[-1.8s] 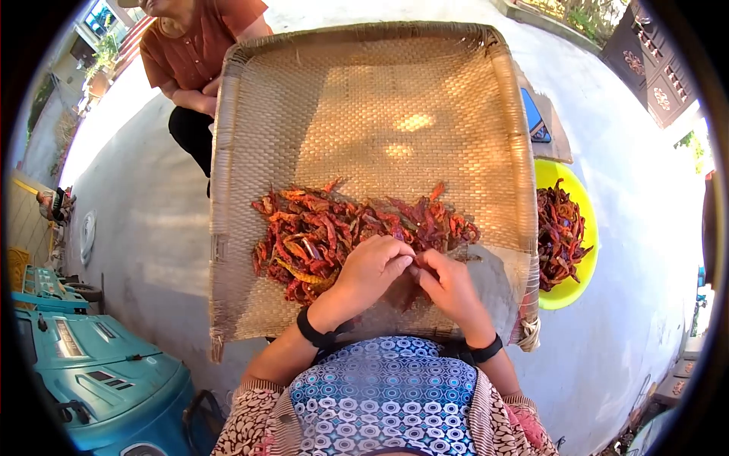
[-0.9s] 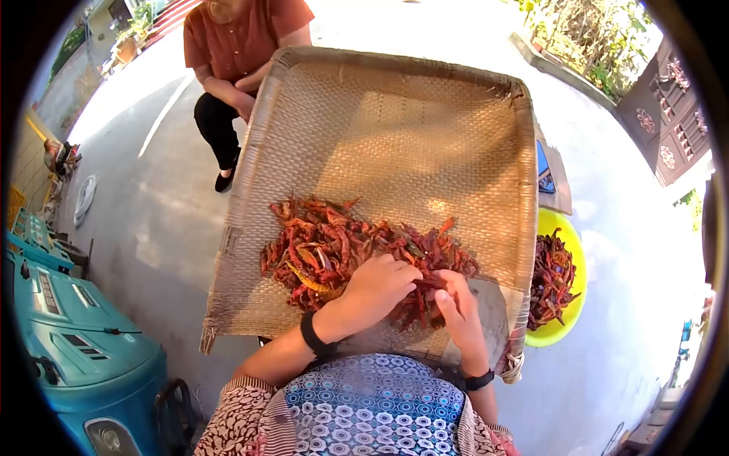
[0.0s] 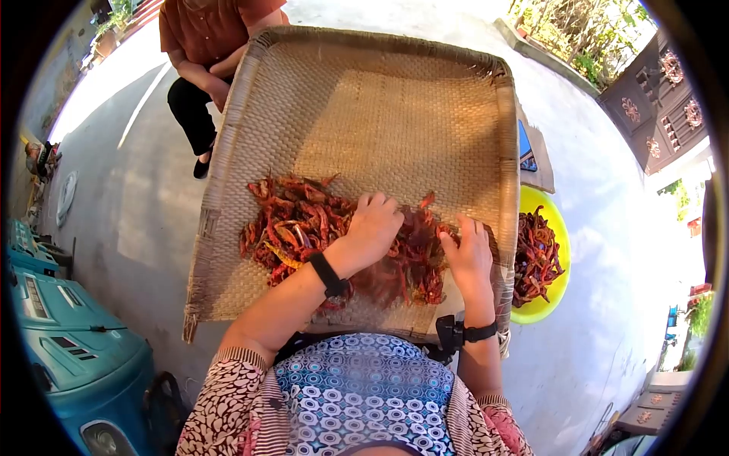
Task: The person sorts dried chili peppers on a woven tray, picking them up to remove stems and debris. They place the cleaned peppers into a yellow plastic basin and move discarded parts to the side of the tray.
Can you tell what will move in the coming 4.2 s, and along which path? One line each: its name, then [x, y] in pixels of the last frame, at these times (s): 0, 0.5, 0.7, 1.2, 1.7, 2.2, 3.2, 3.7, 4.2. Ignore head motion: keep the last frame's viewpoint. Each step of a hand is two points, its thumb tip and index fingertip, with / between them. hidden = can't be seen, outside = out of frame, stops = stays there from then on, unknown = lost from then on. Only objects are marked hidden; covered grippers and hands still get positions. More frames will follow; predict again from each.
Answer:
dried red chili: hidden hidden hidden hidden hidden hidden [377, 265] [389, 275] hidden
left hand: [388, 229]/[398, 219] [384, 247]/[383, 236] [387, 264]/[391, 255] [381, 265]/[381, 257] [399, 249]/[399, 234] [398, 231]/[408, 224] [374, 254]/[372, 246] [378, 266]/[380, 261] [395, 277]/[394, 269]
right hand: [445, 239]/[458, 221] [403, 260]/[407, 247] [401, 260]/[404, 252] [530, 258]/[529, 251] [466, 263]/[464, 259] [452, 236]/[461, 211] [415, 260]/[419, 245] [394, 280]/[397, 283] [471, 268]/[461, 266]

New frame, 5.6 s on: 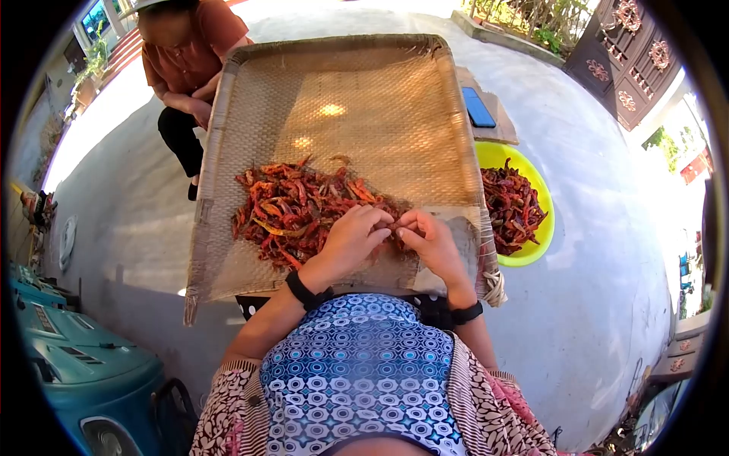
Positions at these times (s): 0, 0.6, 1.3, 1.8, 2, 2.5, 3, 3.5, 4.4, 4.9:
wrinkled dark red chili: [394, 228] [401, 233] [467, 190] hidden hidden hidden hidden hidden hidden hidden
left hand: [386, 231]/[387, 224] [373, 250]/[375, 244] [383, 239]/[390, 230] [390, 227]/[394, 220] [374, 212]/[374, 203] [367, 211]/[366, 210] [378, 229]/[379, 223] [376, 261]/[378, 249] [376, 264]/[379, 251] [368, 227]/[369, 227]
right hand: [401, 231]/[401, 224] [404, 239]/[411, 230] [473, 194]/[464, 193] [415, 250]/[420, 239] [412, 238]/[416, 229] [483, 191]/[468, 192] [437, 210]/[433, 218] [406, 234]/[411, 232] [383, 208]/[376, 197] [381, 216]/[375, 204]

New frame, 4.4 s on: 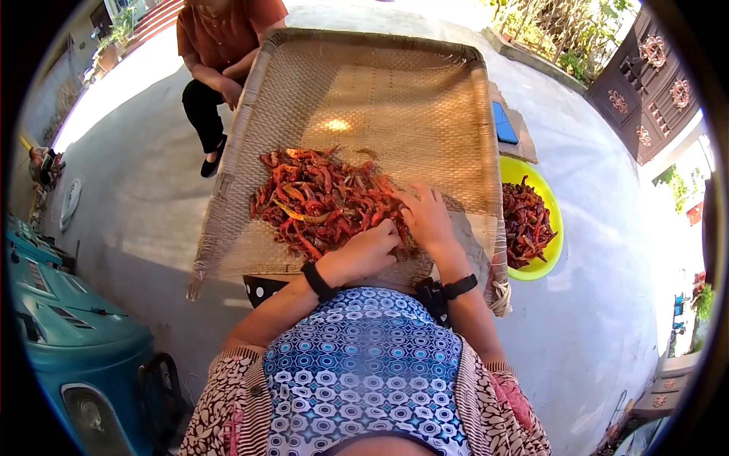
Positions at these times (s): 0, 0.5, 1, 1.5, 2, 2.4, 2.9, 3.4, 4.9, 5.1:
short dried red chili: hidden hidden hidden hidden [429, 220] [445, 215] [484, 200] hidden hidden hidden
thin orange-red chili: hidden hidden hidden hidden hidden hidden hidden hidden [394, 219] [409, 229]
left hand: [393, 260]/[397, 248] [392, 223]/[392, 223] [383, 208]/[385, 210] [392, 261]/[398, 251] [389, 213]/[395, 211] [385, 208]/[390, 210] [389, 213]/[391, 213] [391, 221]/[392, 220] [387, 217]/[384, 217] [383, 214]/[385, 209]
right hand: [406, 206]/[401, 194] [403, 213]/[399, 201] [400, 217]/[402, 210] [487, 203]/[489, 197] [425, 234]/[428, 227] [447, 216]/[448, 215] [494, 206]/[491, 203] [405, 225]/[402, 234] [408, 230]/[413, 229] [405, 232]/[411, 241]

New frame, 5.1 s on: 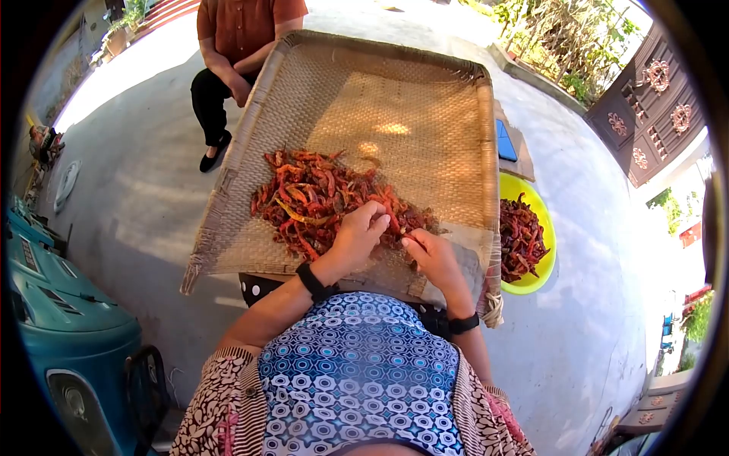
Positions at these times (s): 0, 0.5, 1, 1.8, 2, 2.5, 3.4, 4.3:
thin orange-red chili: [409, 237] [456, 197] hidden hidden hidden hidden hidden hidden
left hand: [385, 221]/[387, 216] [394, 242]/[402, 232] [391, 222]/[397, 217] [384, 221]/[391, 211] [385, 224]/[391, 215] [390, 231]/[394, 224] [363, 214]/[379, 211] [359, 212]/[378, 211]
right hand: [406, 240]/[410, 249] [457, 216]/[437, 224] [405, 238]/[406, 234] [453, 236]/[456, 225] [444, 238]/[447, 230] [472, 217]/[470, 217] [414, 220]/[416, 211] [410, 234]/[416, 226]

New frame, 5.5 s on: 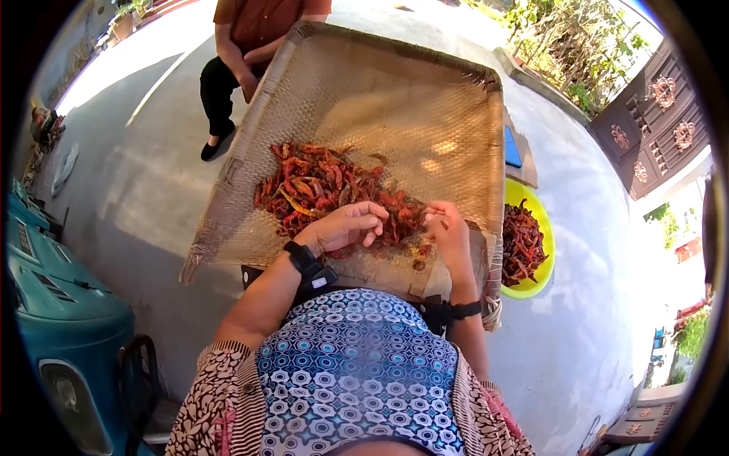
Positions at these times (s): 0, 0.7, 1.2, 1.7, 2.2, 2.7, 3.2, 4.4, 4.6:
small dark red chili: hidden hidden hidden hidden hidden [385, 231] [399, 225] hidden hidden
right hand: [429, 216]/[430, 206] [400, 217]/[402, 210] [398, 224]/[398, 219] [433, 215]/[437, 202] [414, 221]/[419, 217] [391, 237]/[390, 230] [408, 228]/[412, 222] [454, 212]/[451, 212] [406, 220]/[413, 212]

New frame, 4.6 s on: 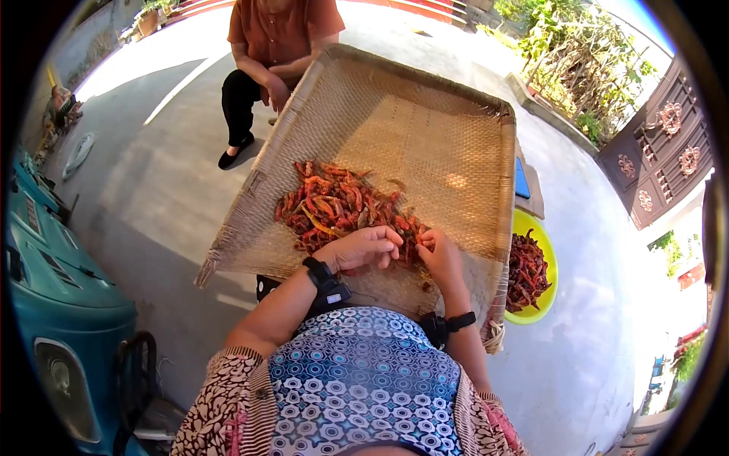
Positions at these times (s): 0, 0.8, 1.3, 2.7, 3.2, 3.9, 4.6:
orange-red dried chili: [419, 241] [401, 251] hidden hidden hidden hidden hidden
curved dried red chili: hidden hidden hidden [409, 233] [398, 256] [551, 279] [551, 279]
right hand: [419, 244]/[426, 237] [411, 264]/[414, 255] [488, 236]/[482, 235] [416, 237]/[421, 231] [405, 264]/[407, 254] [431, 229]/[438, 224] [415, 255]/[417, 253]

